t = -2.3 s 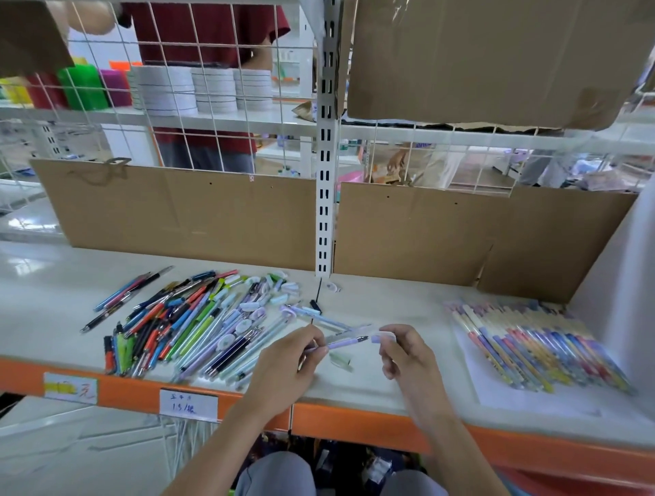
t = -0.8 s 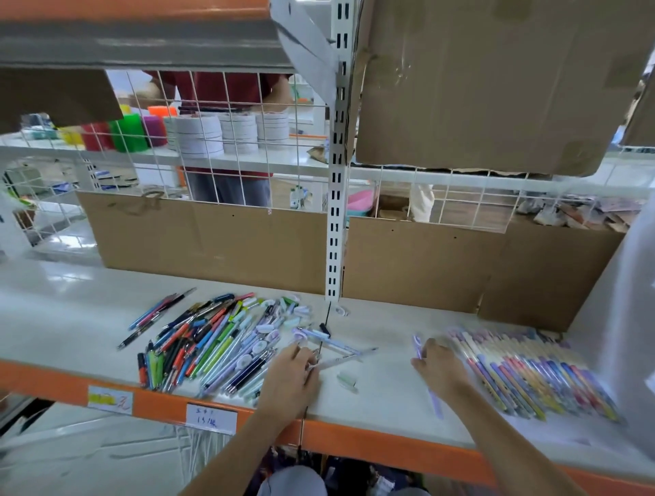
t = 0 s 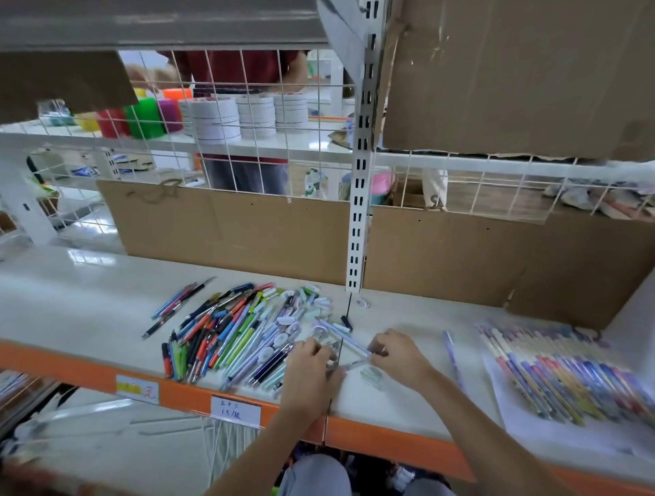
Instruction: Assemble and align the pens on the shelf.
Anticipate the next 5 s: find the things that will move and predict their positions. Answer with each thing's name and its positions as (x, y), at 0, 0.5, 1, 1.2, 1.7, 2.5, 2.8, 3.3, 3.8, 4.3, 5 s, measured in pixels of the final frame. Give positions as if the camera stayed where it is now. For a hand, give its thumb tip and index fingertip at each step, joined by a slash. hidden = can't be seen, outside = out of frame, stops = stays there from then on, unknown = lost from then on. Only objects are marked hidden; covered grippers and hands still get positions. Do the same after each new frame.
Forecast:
lavender pen: hidden hidden hidden hidden hidden hidden hidden hidden (328, 364) (343, 363) (403, 358)
light blue pen: (346, 339) (356, 338) (315, 373) (357, 389) (357, 389) (357, 389) (357, 389) (357, 389) (357, 389) (357, 389) (340, 367)
translucent pale pen: (353, 365) (326, 357) hidden hidden hidden hidden hidden hidden hidden hidden hidden
lavender pen cap: hidden hidden hidden hidden (347, 343) (351, 355) (358, 360) (366, 359) (369, 342) (373, 338) (426, 324)
left hand: (345, 360)/(335, 355) (326, 358)/(315, 360) (293, 358)/(295, 358) (291, 353)/(295, 353) (291, 349)/(293, 349) (264, 345)/(261, 342) (256, 357)/(262, 344) (267, 336)/(267, 338) (323, 359)/(330, 359) (338, 355)/(345, 372) (383, 379)/(374, 367)
right hand: (374, 351)/(369, 350) (369, 344)/(380, 353) (336, 337)/(337, 343) (323, 322)/(326, 321) (339, 342)/(343, 342) (348, 349)/(349, 354) (355, 354)/(358, 365) (362, 353)/(362, 362) (368, 339)/(361, 344) (369, 339)/(361, 342) (408, 334)/(407, 349)

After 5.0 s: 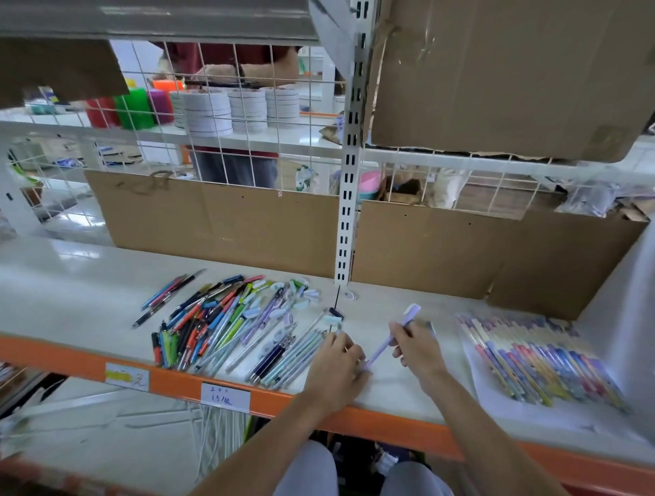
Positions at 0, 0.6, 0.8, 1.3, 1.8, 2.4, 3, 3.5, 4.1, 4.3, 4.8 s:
lavender pen: (387, 343) (424, 365) (422, 360) (417, 347) stops
lavender pen: hidden hidden hidden hidden hidden (250, 329) (313, 333) (324, 341) (335, 338) (363, 359) (397, 356)
light blue pen: (327, 352) (315, 337) (301, 354) stops
lavender pen cap: hidden hidden hidden hidden hidden (344, 326) (368, 322) (359, 326) (365, 310) (368, 318) hidden
left hand: (369, 366)/(361, 355) (325, 359)/(320, 357) (307, 344)/(304, 350) (258, 319)/(261, 316) (260, 317)/(256, 314) (258, 329)/(258, 329) (297, 337)/(298, 341) (317, 340)/(316, 349) (328, 343)/(319, 354) (303, 350)/(304, 352) (270, 321)/(269, 323)
right hand: (393, 323)/(392, 337) (417, 331)/(417, 325) (385, 328)/(385, 328) (300, 310)/(294, 309) (295, 313)/(297, 313) (337, 328)/(338, 330) (365, 323)/(359, 324) (352, 326)/(350, 332) (346, 321)/(345, 330) (360, 332)/(370, 343) (395, 330)/(399, 324)

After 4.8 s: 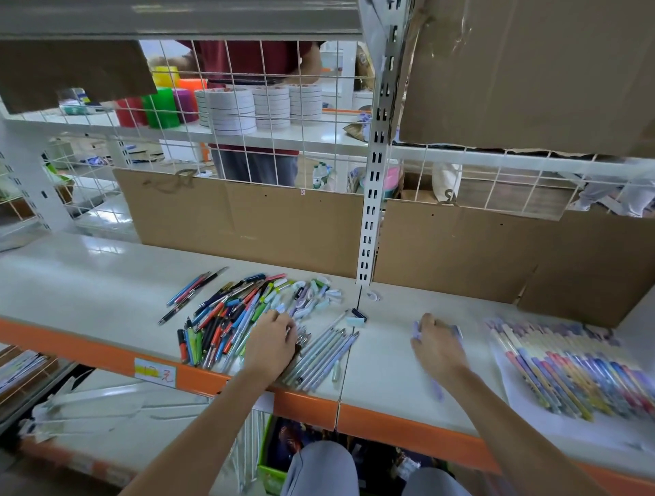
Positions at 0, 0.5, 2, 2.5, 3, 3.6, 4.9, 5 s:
lavender pen: (428, 363) (422, 344) stops
lavender pen: hidden (284, 305) (357, 354) (361, 360) (356, 346) (404, 356) (412, 349) (412, 349)
lavender pen cap: hidden hidden (394, 351) (387, 356) (379, 342) (392, 322) hidden hidden
left hand: (293, 321)/(292, 323) (277, 321)/(270, 320) (339, 359)/(332, 365) (340, 364)/(334, 370) (339, 350)/(330, 359) (326, 340)/(322, 342) (272, 312)/(276, 302) (273, 313)/(277, 305)
right hand: (420, 333)/(424, 327) (334, 313)/(332, 313) (397, 350)/(390, 348) (383, 354)/(375, 353) (371, 332)/(370, 354) (396, 341)/(399, 344) (353, 347)/(347, 339) (359, 346)/(352, 340)

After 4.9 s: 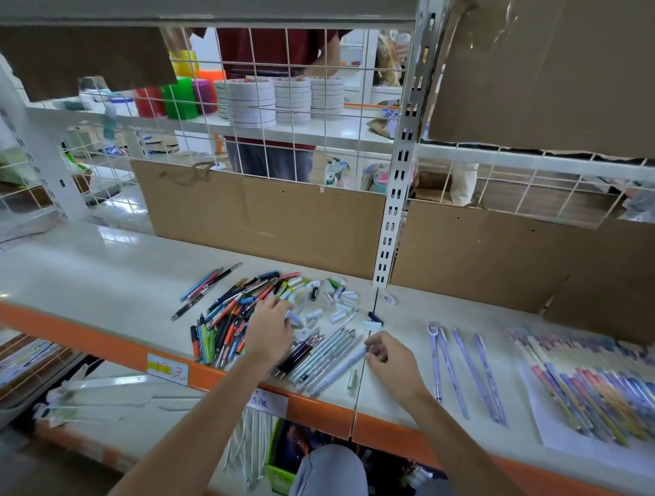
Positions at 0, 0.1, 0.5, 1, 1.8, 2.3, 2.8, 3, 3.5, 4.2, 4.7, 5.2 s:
light blue pen: (339, 372) (342, 371) (347, 356) (354, 363) (363, 354) (369, 357) (374, 359) (378, 358) (423, 385) (440, 361) stops
light blue pen cap: hidden hidden (353, 345) (381, 349) (388, 339) (390, 342) (396, 333) (398, 330) hidden hidden hidden hidden
pale mint pen cap: (372, 326) (372, 326) (372, 326) (372, 326) (372, 326) (372, 326) (372, 326) (372, 326) (372, 326) (372, 328) (373, 341) (374, 353)
left hand: (287, 312)/(291, 302) (287, 313)/(291, 305) (344, 342)/(342, 338) (340, 358)/(336, 357) (344, 349)/(342, 350) (349, 353)/(348, 360) (356, 361)/(357, 362) (367, 363)/(360, 357) (348, 368)/(342, 366) (318, 346)/(315, 349) (314, 346)/(313, 346) (311, 341)/(309, 342)
right hand: (369, 352)/(363, 344) (376, 352)/(369, 345) (362, 340)/(359, 337) (390, 346)/(383, 349) (394, 333)/(384, 338) (392, 338)/(383, 341) (384, 339)/(385, 349) (377, 334)/(378, 343) (416, 350)/(415, 340) (378, 332)/(370, 318) (382, 339)/(373, 329) (374, 353)/(377, 354)

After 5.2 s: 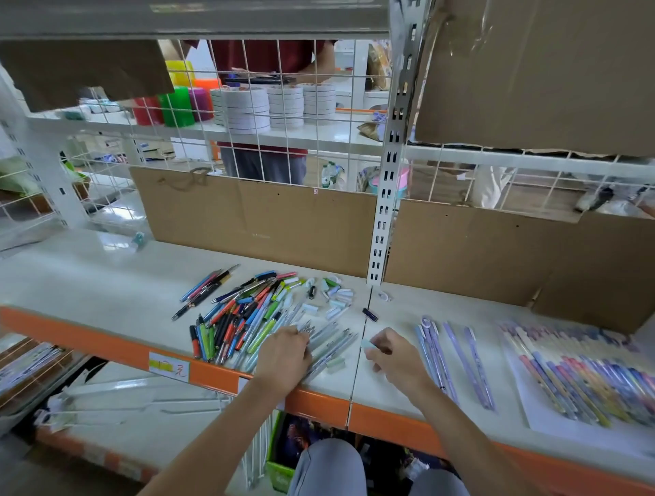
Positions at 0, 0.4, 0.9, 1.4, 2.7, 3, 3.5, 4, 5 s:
pale mint pen: hidden (343, 352) (350, 351) (337, 348) (348, 351) (354, 347) (397, 336) hidden hidden
pale mint pen cap: (368, 346) (395, 344) (392, 346) (398, 346) (386, 343) (390, 338) (416, 311) hidden hidden
left hand: (308, 336)/(306, 338) (327, 350)/(331, 350) (327, 349)/(331, 349) (331, 346)/(329, 348) (328, 350)/(328, 351) (340, 347)/(337, 353) (396, 347)/(386, 358) (345, 360)/(342, 355) outside
right hand: (369, 347)/(371, 348) (391, 347)/(385, 344) (386, 349)/(379, 348) (389, 344)/(394, 349) (385, 343)/(371, 336) (379, 340)/(374, 338) (403, 308)/(410, 328) (376, 327)/(379, 323) outside

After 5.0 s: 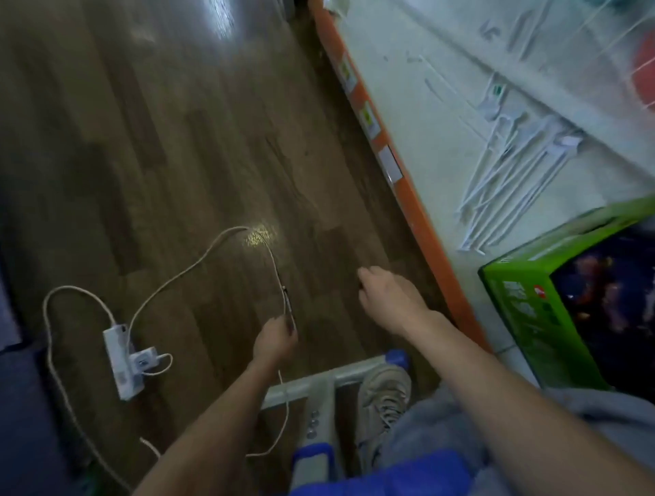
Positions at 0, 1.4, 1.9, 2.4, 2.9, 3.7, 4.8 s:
clear grey pen: (289, 310) (381, 220) hidden hidden hidden hidden hidden
left hand: (295, 327)/(290, 331) (370, 231)/(363, 235) unknown
right hand: (361, 283)/(359, 279) (439, 245)/(434, 241) unknown

